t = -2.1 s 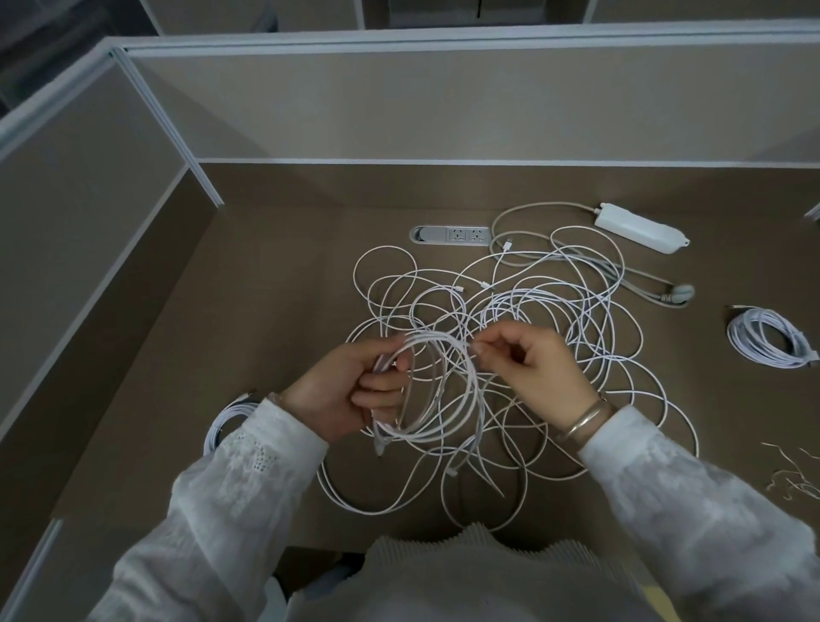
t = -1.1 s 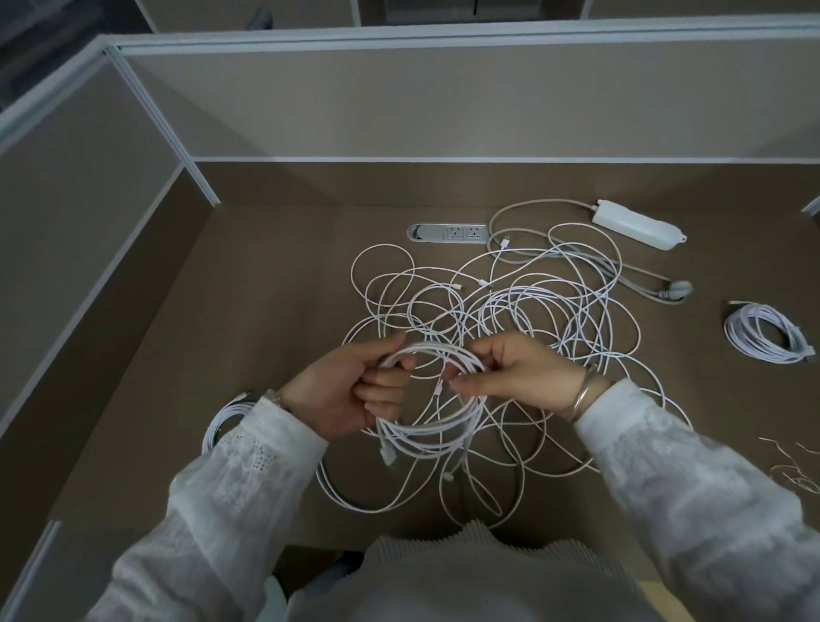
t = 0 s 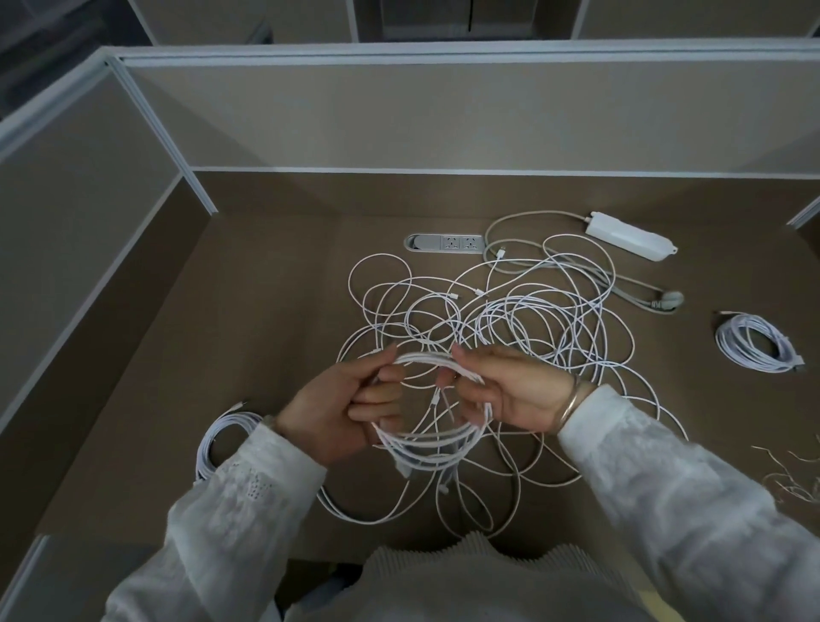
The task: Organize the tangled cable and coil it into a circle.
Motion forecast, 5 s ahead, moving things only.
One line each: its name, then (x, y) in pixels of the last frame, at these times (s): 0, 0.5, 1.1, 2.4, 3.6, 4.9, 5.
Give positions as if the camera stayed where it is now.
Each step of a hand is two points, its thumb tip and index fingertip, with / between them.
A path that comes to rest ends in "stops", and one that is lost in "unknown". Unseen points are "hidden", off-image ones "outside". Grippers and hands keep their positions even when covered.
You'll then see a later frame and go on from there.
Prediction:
white USB cable: (430, 410) (437, 410) (415, 375) (333, 342) (392, 390) (334, 350) (331, 346)
left hand: (402, 348)/(384, 376) (422, 361)/(401, 391) (369, 321)/(384, 376) (297, 288)/(274, 325) (389, 335)/(381, 369) (308, 302)/(301, 334) (305, 299)/(301, 330)
right hand: (444, 353)/(434, 386) (449, 342)/(457, 372) (450, 344)/(437, 376) (422, 393)/(433, 408) (416, 336)/(420, 354) (450, 402)/(458, 407) (451, 401)/(457, 405)

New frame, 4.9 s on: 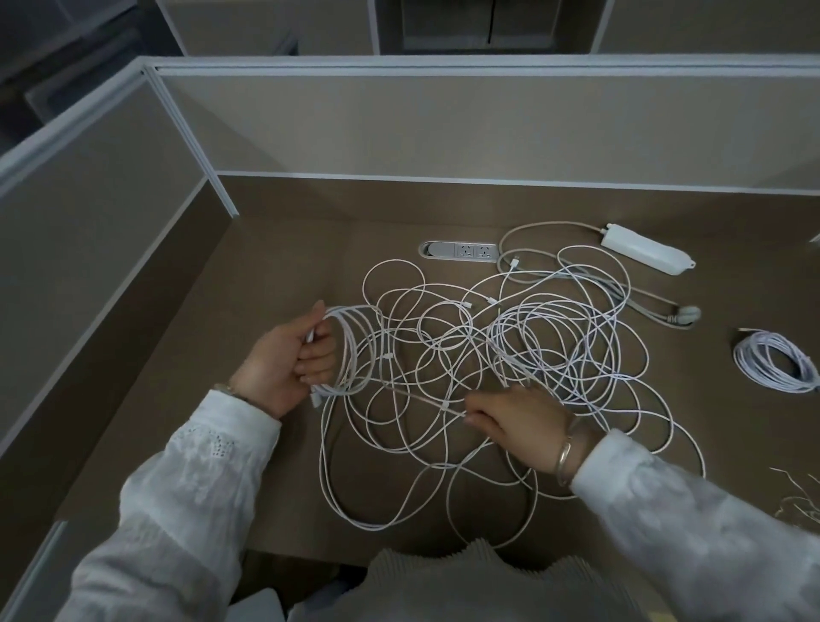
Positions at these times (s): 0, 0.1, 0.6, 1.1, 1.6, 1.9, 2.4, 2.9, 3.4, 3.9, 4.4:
white USB cable: (348, 351) (346, 347) (396, 375) (436, 408) (446, 412) (366, 361) (317, 325) (399, 361) (405, 393) (399, 397) (363, 366)
left hand: (325, 304)/(318, 335) (322, 300)/(317, 331) (391, 326)/(387, 360) (429, 350)/(405, 375) (437, 359)/(414, 386) (344, 321)/(336, 340) (298, 287)/(295, 310) (405, 317)/(409, 358) (402, 335)/(378, 362) (380, 352)/(364, 368) (350, 312)/(333, 345)
right hand: (461, 407)/(468, 413) (462, 406)/(467, 411) (450, 356)/(453, 385) (440, 359)/(458, 351) (448, 379)/(481, 384) (489, 384)/(505, 389) (491, 414)/(501, 424) (427, 374)/(419, 396) (460, 402)/(445, 365) (454, 363)/(444, 374) (465, 388)/(467, 417)

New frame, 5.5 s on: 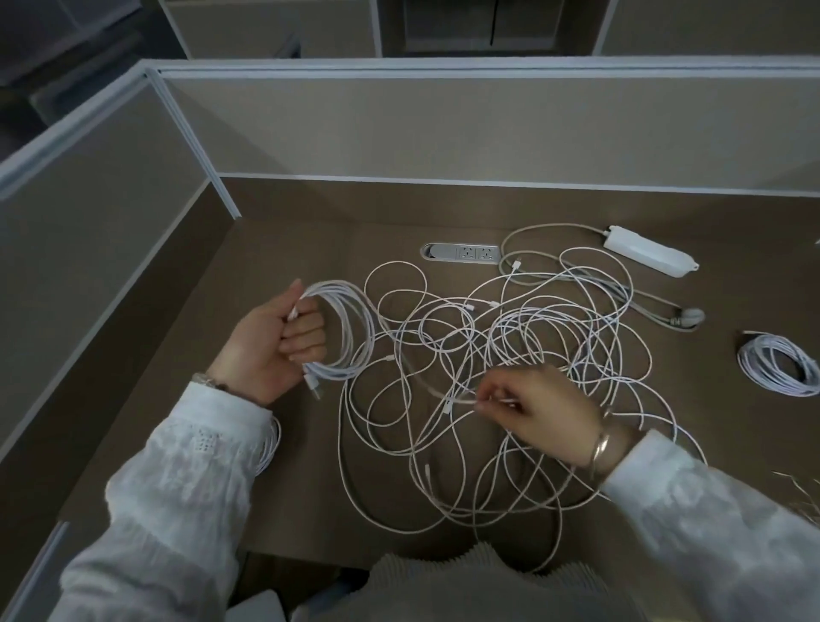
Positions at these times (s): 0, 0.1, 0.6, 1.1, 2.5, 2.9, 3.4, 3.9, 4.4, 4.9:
white USB cable: (336, 331) (340, 336) (406, 385) (425, 410) (412, 386) (384, 363) (307, 298) (366, 310) (404, 403) (326, 346)
left hand: (308, 283)/(302, 312) (314, 281)/(313, 316) (392, 318)/(390, 358) (419, 341)/(401, 376) (418, 322)/(410, 359) (376, 301)/(355, 331) (281, 258)/(284, 281) (341, 252)/(348, 294) (427, 341)/(410, 369) (318, 281)/(314, 310)
right hand: (472, 402)/(475, 400) (445, 408)/(445, 408) (422, 328)/(423, 340) (444, 341)/(464, 339) (420, 326)/(426, 351) (467, 332)/(483, 330) (503, 354)/(507, 358) (404, 378)/(416, 391) (412, 364)/(436, 350) (506, 337)/(512, 333)

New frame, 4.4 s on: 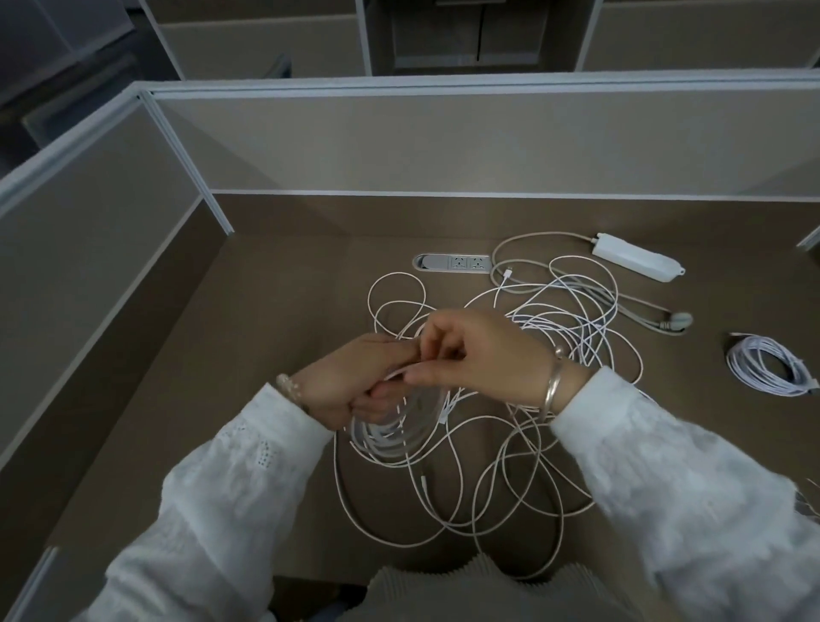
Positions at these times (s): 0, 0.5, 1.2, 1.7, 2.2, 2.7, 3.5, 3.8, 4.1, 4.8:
white USB cable: (397, 413) (318, 358) (270, 305) (357, 358) (400, 398) (398, 399) (419, 400) (338, 362) (274, 323) (395, 368)
left hand: (419, 351)/(403, 379) (310, 294)/(305, 323) (245, 260)/(249, 284) (342, 299)/(337, 336) (419, 318)/(407, 375) (424, 320)/(399, 375) (411, 326)/(387, 366) (322, 303)/(309, 337) (249, 281)/(252, 304) (398, 317)/(402, 357)
right hand: (404, 374)/(427, 359) (496, 345)/(502, 340) (479, 373)/(481, 386) (438, 345)/(433, 341) (419, 360)/(421, 359) (440, 329)/(423, 341) (426, 359)/(428, 365) (455, 361)/(469, 381) (485, 377)/(486, 382) (399, 347)/(393, 372)

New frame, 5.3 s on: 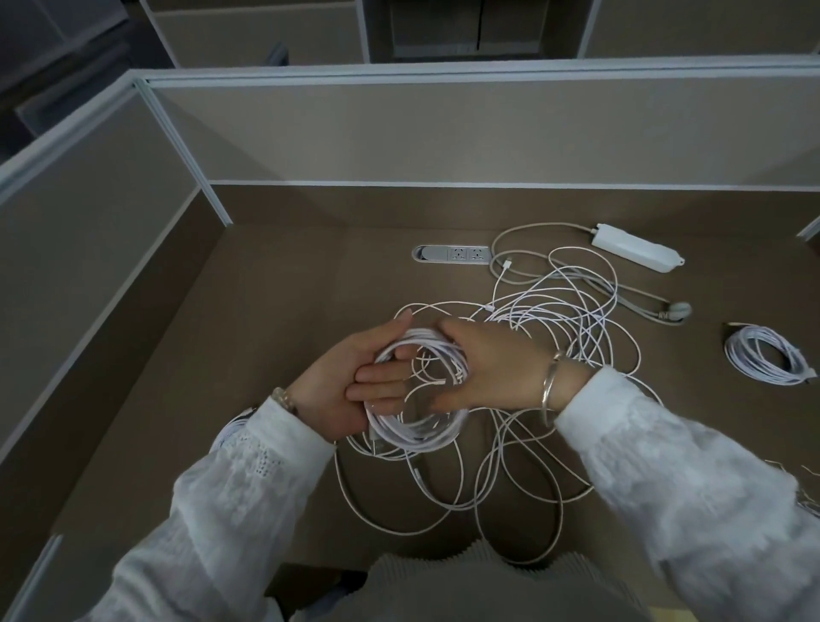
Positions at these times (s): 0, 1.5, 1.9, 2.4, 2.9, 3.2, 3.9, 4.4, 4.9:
white USB cable: (418, 390) (339, 314) (406, 375) (308, 295) (338, 314) (374, 324) (367, 418) (331, 328) (385, 334)
left hand: (413, 315)/(403, 354) (328, 273)/(319, 304) (412, 320)/(399, 356) (281, 246)/(283, 281) (292, 253)/(304, 300) (363, 274)/(365, 326) (385, 341)/(349, 377) (305, 279)/(304, 311) (359, 278)/(363, 319)
right hand: (422, 398)/(430, 348) (405, 376)/(408, 378) (410, 318)/(417, 326) (504, 322)/(516, 317) (435, 383)/(445, 387) (378, 365)/(390, 371) (455, 361)/(459, 348) (479, 379)/(483, 378) (383, 412)/(373, 411)

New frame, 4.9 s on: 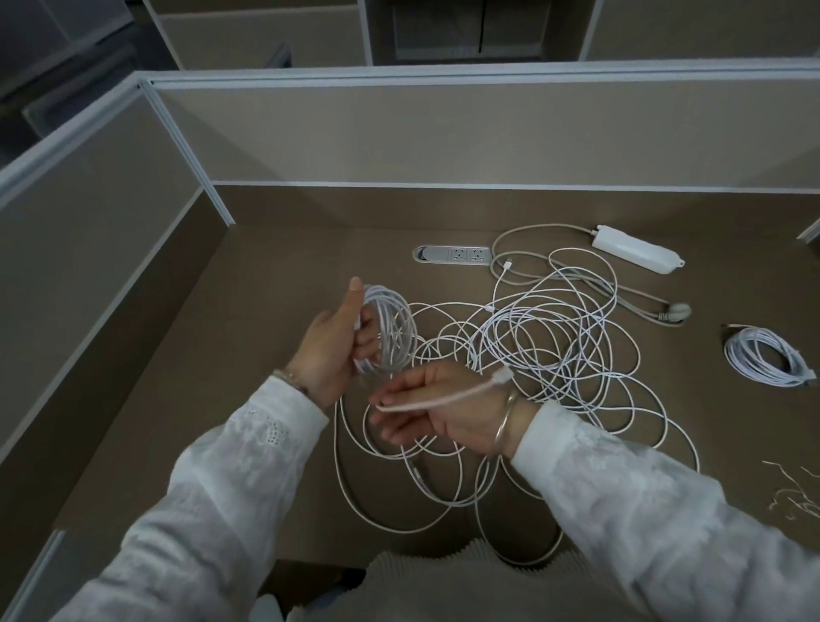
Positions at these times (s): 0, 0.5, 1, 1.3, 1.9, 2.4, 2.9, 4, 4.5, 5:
white USB cable: (384, 332) (425, 352) (433, 366) (418, 391) (503, 416) (625, 412) (741, 461) (736, 448) (743, 442) (765, 448)
thin twist tie: hidden hidden outside outside outside outside outside outside (789, 450) (796, 431)
left hand: (359, 276)/(363, 317) (407, 316)/(415, 357) (421, 329)/(419, 372) (427, 327)/(408, 361) (509, 375)/(486, 395) (615, 367)/(587, 384) (770, 419)/(751, 425) (743, 399)/(724, 425) (734, 376)/(738, 409) (748, 382)/(757, 425)
right hand: (382, 408)/(372, 407) (391, 374)/(390, 393) (401, 372)/(414, 402) (440, 361)/(447, 310) (493, 381)/(497, 398) (634, 376)/(636, 393) (736, 446)/(725, 433) (792, 447)/(775, 448) (813, 404)/(818, 407) outside

